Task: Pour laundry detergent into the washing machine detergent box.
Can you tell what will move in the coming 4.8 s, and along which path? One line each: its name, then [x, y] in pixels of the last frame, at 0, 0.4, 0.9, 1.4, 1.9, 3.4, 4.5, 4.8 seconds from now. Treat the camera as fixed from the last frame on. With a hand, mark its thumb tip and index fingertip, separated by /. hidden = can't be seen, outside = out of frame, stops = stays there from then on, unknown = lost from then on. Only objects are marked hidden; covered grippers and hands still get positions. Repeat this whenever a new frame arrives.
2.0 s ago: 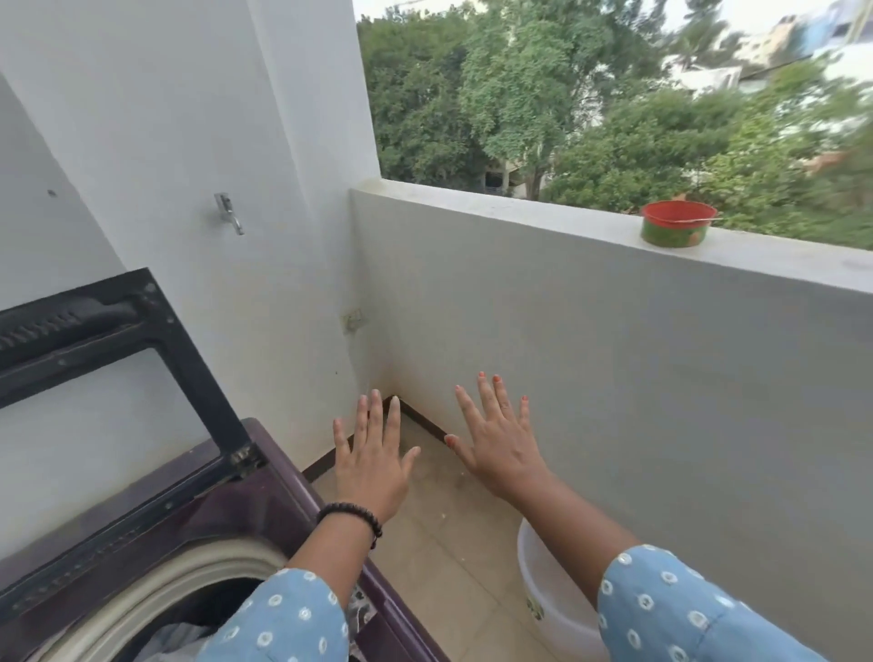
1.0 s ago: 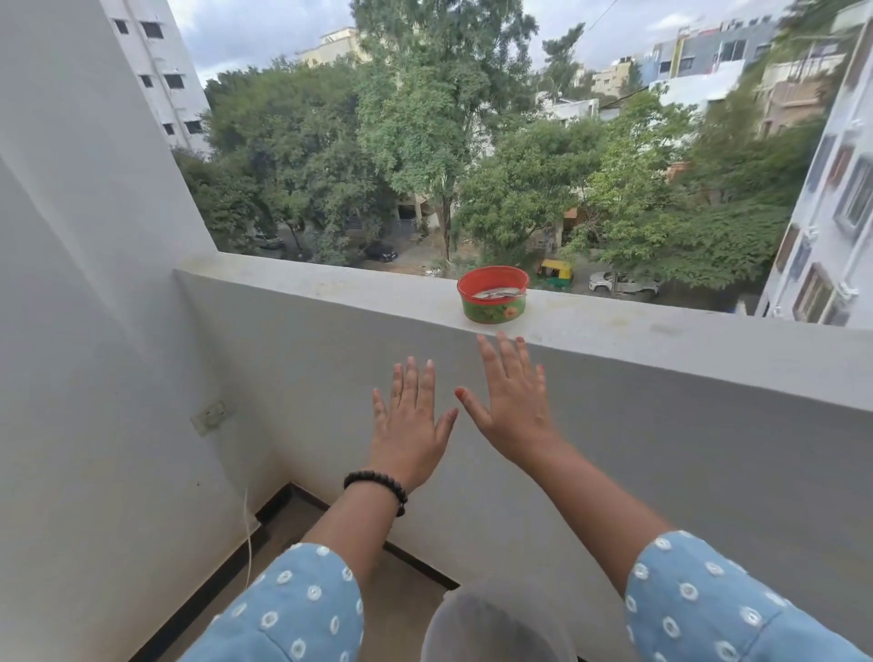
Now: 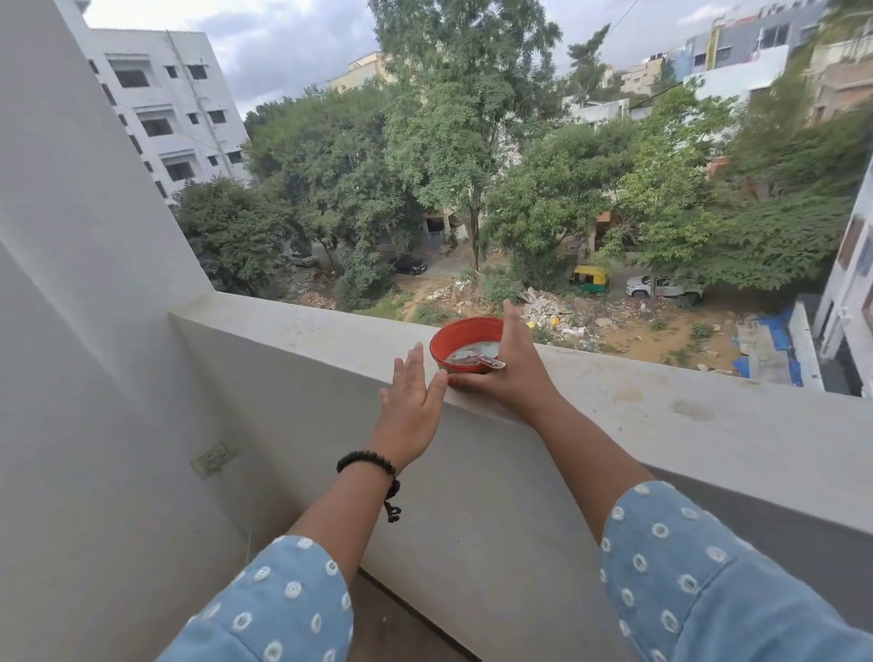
red and green detergent tub: [471, 348] [464, 355] [400, 433] [211, 636] outside outside outside outside
metal measuring spoon: [480, 360] [479, 363] [420, 443] [239, 652] outside outside outside outside
left hand: [441, 371]/[419, 341] [428, 370]/[406, 353] [320, 443]/[310, 431] [94, 651]/[135, 619] outside outside unknown
right hand: [446, 376]/[505, 300] [445, 380]/[497, 308] [387, 479]/[419, 370] outside/[225, 552] outside outside outside outside

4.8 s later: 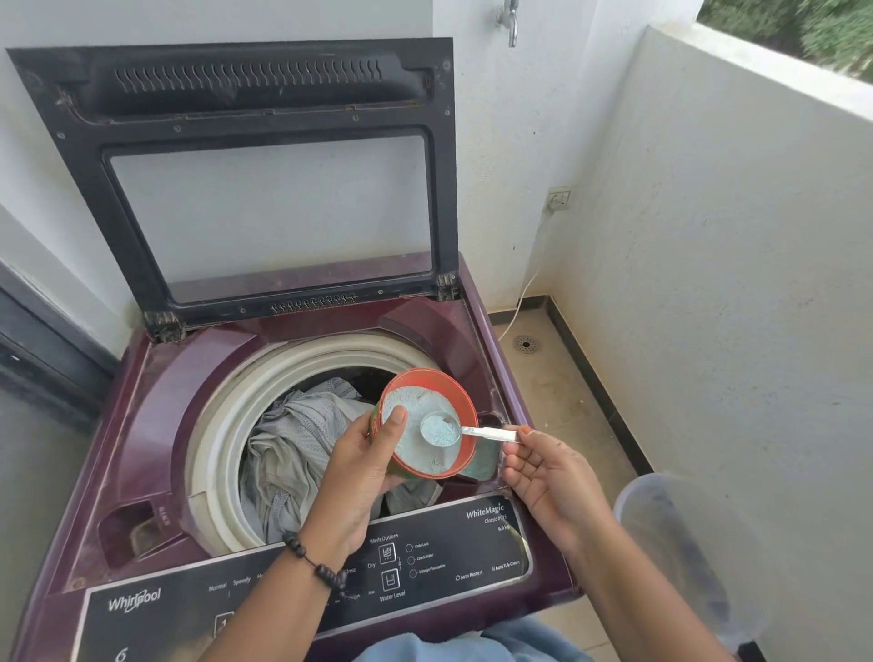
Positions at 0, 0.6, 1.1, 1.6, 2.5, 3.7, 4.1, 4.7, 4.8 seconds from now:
metal measuring spoon: [471, 431] [484, 427] [526, 436] [517, 443] [469, 409] [460, 421] stops
right hand: [516, 434]/[504, 432] [529, 424]/[515, 426] [568, 433]/[553, 432] [558, 439]/[545, 443] [507, 408]/[491, 407] [501, 409]/[489, 414] [504, 409]/[491, 412] stops

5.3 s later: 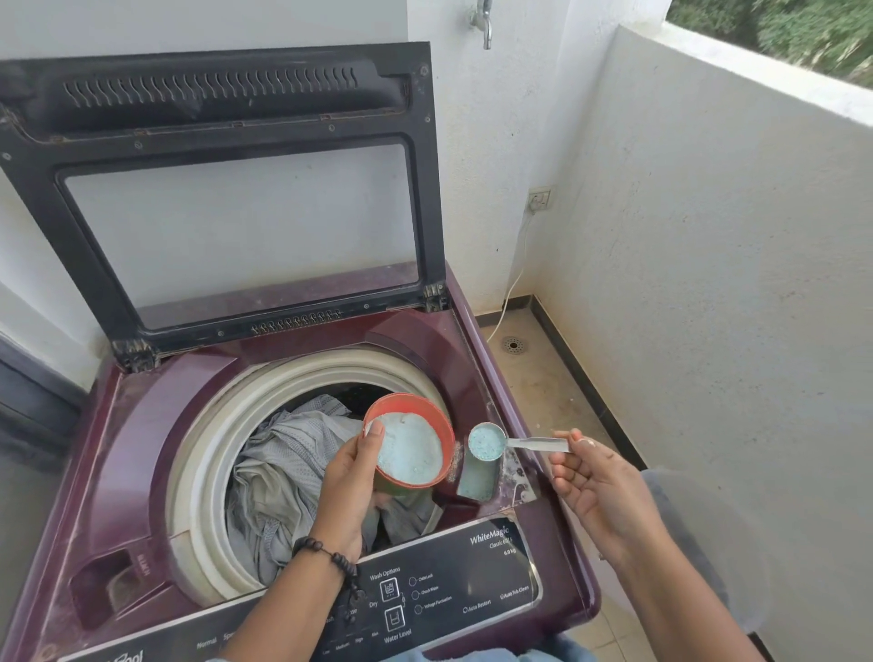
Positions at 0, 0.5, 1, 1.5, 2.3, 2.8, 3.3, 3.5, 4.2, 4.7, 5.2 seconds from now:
red and green detergent tub: [409, 442] [407, 442] [405, 442] [406, 443] [426, 449] [432, 456] [438, 464] [436, 463] [451, 438] [503, 414] [678, 369]
metal measuring spoon: [520, 442] [521, 458] [508, 457] [509, 463] [445, 445] [445, 446] [453, 455] [451, 452] [466, 426] [518, 405] [686, 360]
left hand: [379, 421]/[395, 432] [378, 420]/[392, 430] [385, 424]/[389, 426] [387, 426]/[389, 426] [382, 422]/[417, 438] [381, 426]/[422, 435] [405, 430]/[434, 444] [384, 430]/[428, 442] [387, 437]/[403, 440] [419, 408]/[431, 443] [578, 361]/[585, 365]
right hand: [569, 433]/[551, 437] [559, 452]/[544, 451] [554, 455]/[538, 452] [558, 458]/[539, 457] [440, 497]/[494, 405] [426, 525]/[490, 400] [419, 536]/[471, 406] [420, 528]/[461, 420] [439, 494]/[481, 408] [493, 476]/[535, 385] [660, 425]/[701, 337]

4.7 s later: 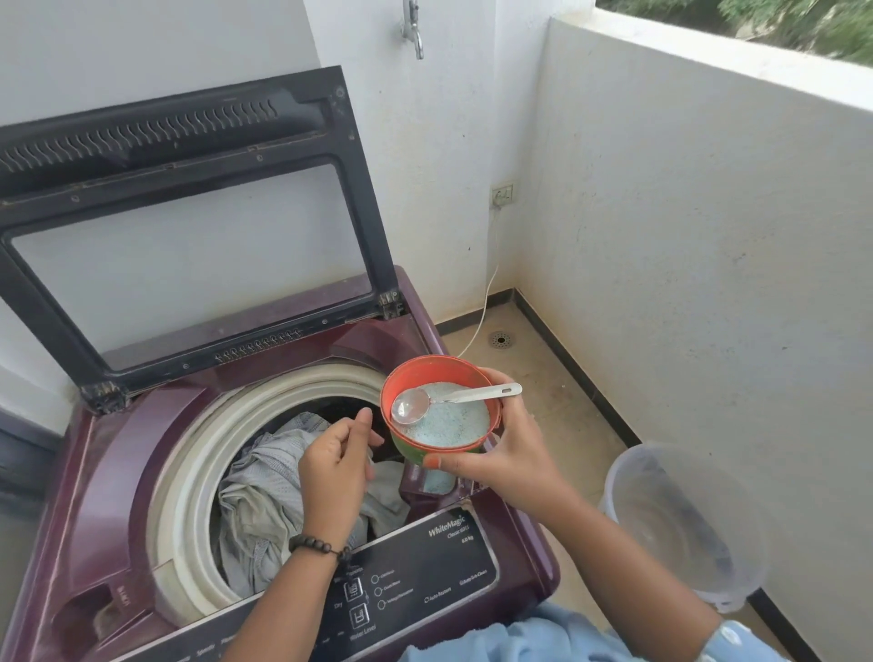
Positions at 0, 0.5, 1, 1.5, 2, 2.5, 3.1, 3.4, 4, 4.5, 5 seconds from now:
red and green detergent tub: [439, 408] [567, 348] [791, 290] outside outside outside outside outside stops
metal measuring spoon: [456, 397] [605, 334] outside outside outside outside outside outside stops
left hand: [364, 413]/[379, 445] [503, 348]/[511, 351] [716, 268]/[731, 274] outside outside outside outside outside outside outside outside
right hand: [431, 468]/[469, 377] [576, 399]/[612, 311] [821, 335]/outside outside outside outside outside outside outside outside outside

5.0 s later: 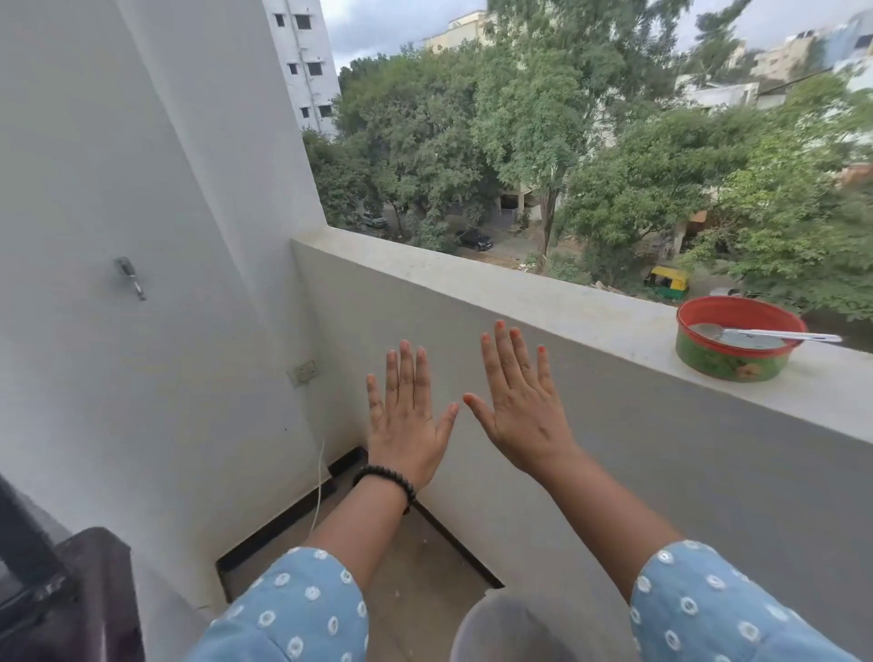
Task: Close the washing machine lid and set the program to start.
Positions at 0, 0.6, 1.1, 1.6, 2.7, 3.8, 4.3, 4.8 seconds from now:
washing machine lid with window: [20, 560] [20, 560] [20, 560] [20, 560] [20, 560] [20, 560] outside outside
left hand: [455, 401]/[413, 347] [336, 472]/[300, 433] [175, 553]/[132, 514] outside outside outside outside outside
right hand: [468, 393]/[488, 336] [357, 463]/[369, 403] [202, 541]/[222, 472] outside outside outside outside outside

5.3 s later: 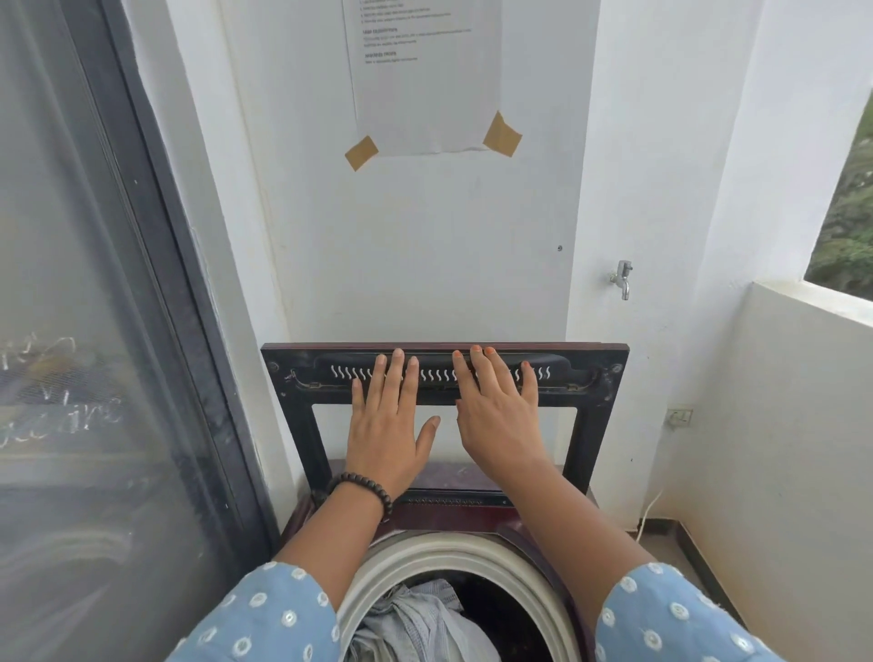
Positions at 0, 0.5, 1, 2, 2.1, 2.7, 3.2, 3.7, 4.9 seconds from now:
washing machine lid with window: [445, 426] [450, 442] [455, 466] [453, 535] [455, 551] [451, 602] [455, 627] [451, 621] [449, 633]
left hand: [432, 409]/[405, 360] [431, 446]/[404, 386] [433, 502]/[398, 430] [418, 635]/[387, 566] [417, 638]/[387, 580] [441, 644]/outside outside outside outside
right hand: [467, 410]/[467, 356] [476, 434]/[468, 382] [491, 450]/[472, 416] [472, 558]/[481, 532] [478, 572]/[484, 548] outside/[482, 651] outside outside outside

